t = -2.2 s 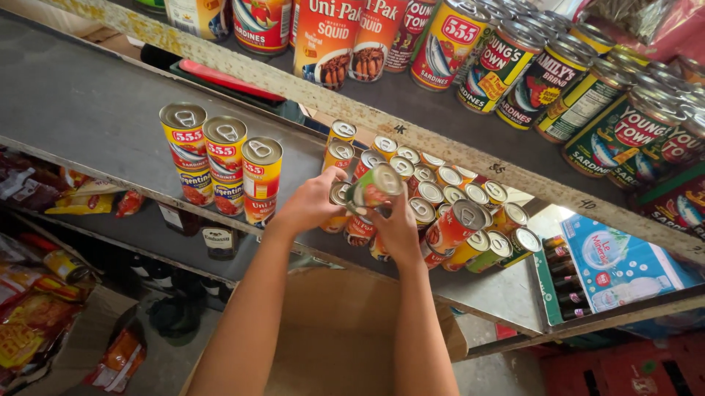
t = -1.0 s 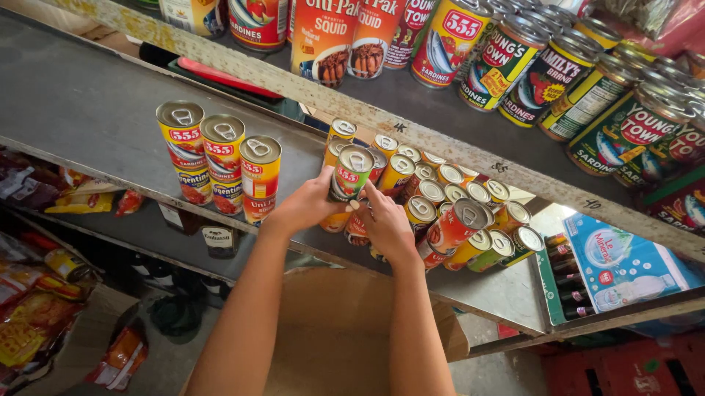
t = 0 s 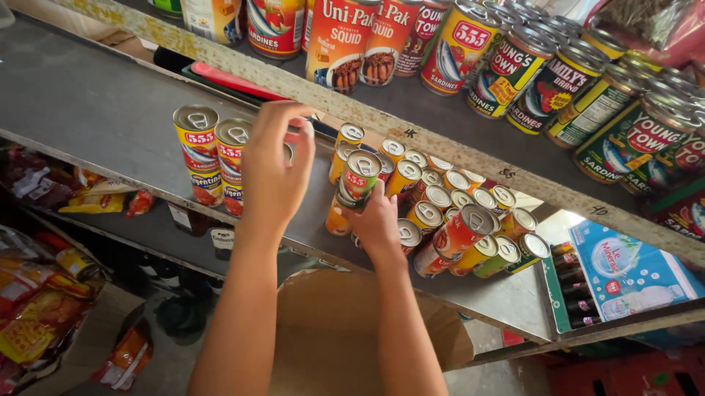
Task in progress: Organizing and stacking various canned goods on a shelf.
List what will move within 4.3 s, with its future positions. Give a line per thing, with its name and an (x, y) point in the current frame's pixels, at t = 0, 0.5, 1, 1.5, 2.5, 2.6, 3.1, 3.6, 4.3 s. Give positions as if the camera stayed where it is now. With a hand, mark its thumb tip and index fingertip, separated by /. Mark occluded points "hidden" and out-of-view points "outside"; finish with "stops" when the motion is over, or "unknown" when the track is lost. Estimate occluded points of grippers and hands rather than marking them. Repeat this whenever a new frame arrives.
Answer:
green 555 sardines can: (358, 179) (324, 181) (313, 182) (318, 179) (303, 179) stops
small yellow-orange can: (339, 218) (321, 218) (298, 227) (295, 229) (292, 220) stops
red Uni-Pak squid can: (404, 239) (404, 239) (404, 239) (404, 239) (388, 243) (392, 238) (381, 200) (383, 197) (388, 199)
red Uni-Pak squid can: (367, 227) (367, 227) (367, 227) (367, 227) (367, 232) (367, 233) (359, 240) stops
left hand: (310, 127)/(311, 110) (290, 128)/(288, 112) (320, 147)/(315, 133) (335, 170)/(328, 157) (363, 241)/(371, 212) (359, 240)/(370, 212) (371, 247)/(365, 216) (369, 232)/(366, 206) (365, 231)/(368, 210)
right hand: (340, 211)/(368, 185) (313, 210)/(338, 179) (295, 215)/(321, 187) (294, 226)/(312, 182) (395, 255)/(393, 223) (401, 243)/(402, 215) (370, 213)/(388, 176) (364, 227)/(370, 204) (366, 244)/(369, 220)

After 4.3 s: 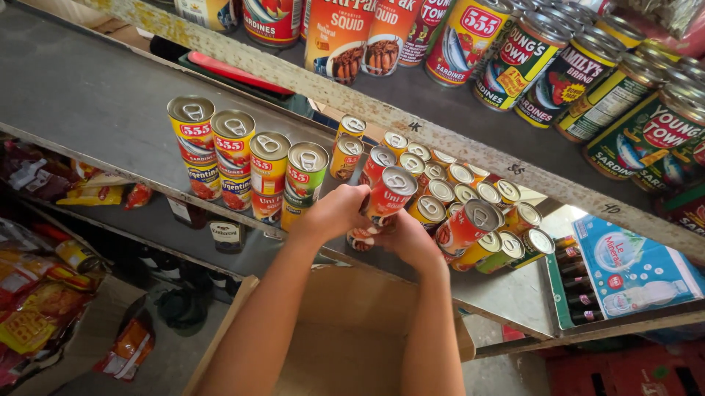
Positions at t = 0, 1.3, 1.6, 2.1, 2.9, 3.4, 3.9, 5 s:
red Uni-Pak squid can: (390, 195) (399, 175) (399, 175) (401, 176) (402, 174) (395, 175) stops
red Uni-Pak squid can: (362, 234) (384, 215) (384, 216) (387, 215) (376, 216) (375, 207) stops
left hand: (367, 226)/(370, 205) (394, 205)/(378, 184) (395, 205)/(380, 182) (395, 198)/(382, 192) (391, 180)/(368, 190) (196, 99)/(194, 99) (254, 166)/(234, 148) (272, 197)/(237, 180)
right hand: (367, 239)/(371, 214) (383, 218)/(389, 216) (381, 219)/(387, 214) (383, 207)/(402, 196) (376, 206)/(406, 182) (295, 217)/(318, 181) (280, 204)/(300, 185) (295, 206)/(306, 187)

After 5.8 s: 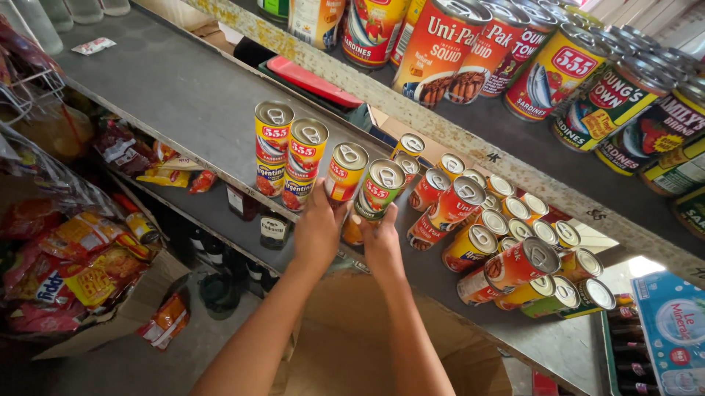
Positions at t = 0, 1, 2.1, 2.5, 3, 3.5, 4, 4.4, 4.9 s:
green 555 sardines can: (379, 189) (379, 149) (366, 122) (363, 118) (360, 112) stops
small yellow-orange can: (354, 229) (359, 188) (359, 145) (356, 135) (358, 145) (350, 146) stops
stack of yellow 555 can and Uni-Pak can: (344, 179) (349, 144) (343, 114) (340, 111) (339, 120) (308, 101) stops
stack of 555 sardines and Argentina cans: (271, 146) (271, 146) (271, 146) (271, 146) (271, 146) (271, 146) (261, 141) (274, 145) (299, 148)
stack of 555 sardines and Argentina cans: (303, 162) (303, 162) (303, 162) (303, 162) (303, 162) (303, 162) (293, 158) (305, 162) (328, 166)
left hand: (349, 202)/(319, 178) (346, 166)/(332, 147) (342, 123)/(337, 121) (335, 119)/(326, 111) (350, 147)/(324, 129) (314, 196)/(317, 184) (271, 158)/(251, 134) (281, 165)/(265, 142) (301, 167)/(292, 145)
right hand: (360, 218)/(377, 207) (364, 179)/(377, 162) (376, 130)/(355, 127) (356, 137)/(352, 127) (380, 150)/(369, 147) (338, 195)/(358, 166) (277, 178)/(312, 155) (289, 182)/(314, 162) (314, 185)/(339, 165)

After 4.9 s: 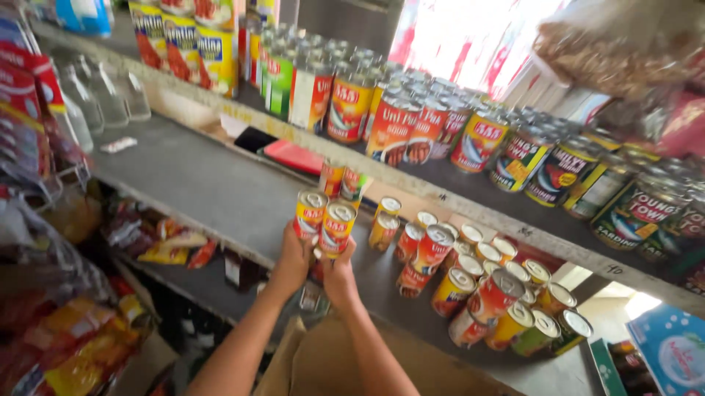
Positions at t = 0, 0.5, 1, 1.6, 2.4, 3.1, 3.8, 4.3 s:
stack of 555 sardines and Argentina cans: (308, 220) (312, 219) (315, 213) (320, 202) (322, 195) (320, 196) (325, 203) (325, 203)
stack of 555 sardines and Argentina cans: (335, 233) (338, 234) (341, 227) (347, 215) (346, 209) (345, 210) (348, 215) (348, 215)
left hand: (312, 236)/(302, 218) (316, 236)/(305, 217) (320, 230)/(305, 211) (325, 218)/(301, 201) (326, 210)/(311, 193) (325, 211)/(313, 194) (315, 225)/(302, 205) (404, 264)/(401, 246)
right hand: (322, 252)/(343, 233) (324, 253)/(344, 234) (325, 244)/(348, 225) (331, 233)/(360, 211) (331, 228)/(361, 206) (329, 227)/(367, 209) (341, 270)/(377, 242) (391, 318)/(391, 299)

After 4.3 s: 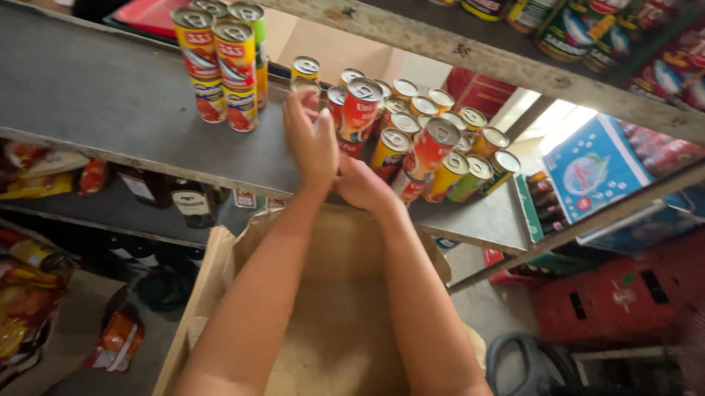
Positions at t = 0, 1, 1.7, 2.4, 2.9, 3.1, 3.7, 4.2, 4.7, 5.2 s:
red Uni-Pak squid can: (359, 109) (365, 110) (378, 100) (378, 100) (378, 100) (378, 100) (367, 101) stops
red Uni-Pak squid can: (432, 148) (433, 147) (426, 144) (446, 142) (443, 143) (443, 145) (435, 142) (418, 139) (403, 136) (402, 136)
red Uni-Pak squid can: (408, 187) (413, 190) (414, 187) (421, 185) (415, 186) (415, 185) (409, 182) (395, 181) (382, 180) (380, 180)
left hand: (322, 114)/(312, 90) (363, 147)/(342, 120) (403, 134)/(394, 104) (441, 173)/(431, 125) (366, 116)/(335, 81) (351, 131)/(307, 96) (370, 133)/(344, 105) (364, 137)/(345, 115) (363, 140)/(340, 114) (365, 141)/(348, 115)
right hand: (323, 180)/(320, 160) (424, 190)/(429, 192) (411, 176)/(435, 162) (431, 173)/(429, 165) (422, 171)/(425, 163) (423, 174)/(423, 166) (415, 173)/(420, 162) (403, 171)/(399, 151) (389, 171)/(388, 152) (385, 171)/(386, 147)

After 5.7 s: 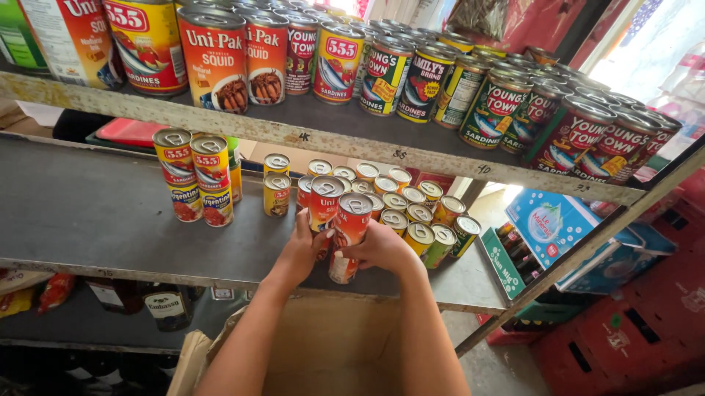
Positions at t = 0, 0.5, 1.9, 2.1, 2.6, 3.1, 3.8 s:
red Uni-Pak squid can: (324, 202) (324, 203) (234, 231) (228, 233) (223, 235) (232, 237) (161, 235)
red Uni-Pak squid can: (322, 244) (323, 245) (315, 231) stops
red Uni-Pak squid can: (352, 220) (353, 221) (280, 228) (275, 236) (275, 242) (277, 241) (266, 246)
left hand: (328, 231)/(312, 210) (328, 232)/(312, 212) (247, 232)/(231, 208) (246, 239)/(229, 214) (253, 241)/(214, 215) (260, 246)/(228, 218) (188, 240)/(143, 229)
right hand: (340, 254)/(342, 231) (343, 252)/(345, 233) (260, 257)/(264, 233) (257, 262)/(273, 232) (264, 268)/(280, 239) (264, 266)/(278, 237) (264, 266)/(272, 240)

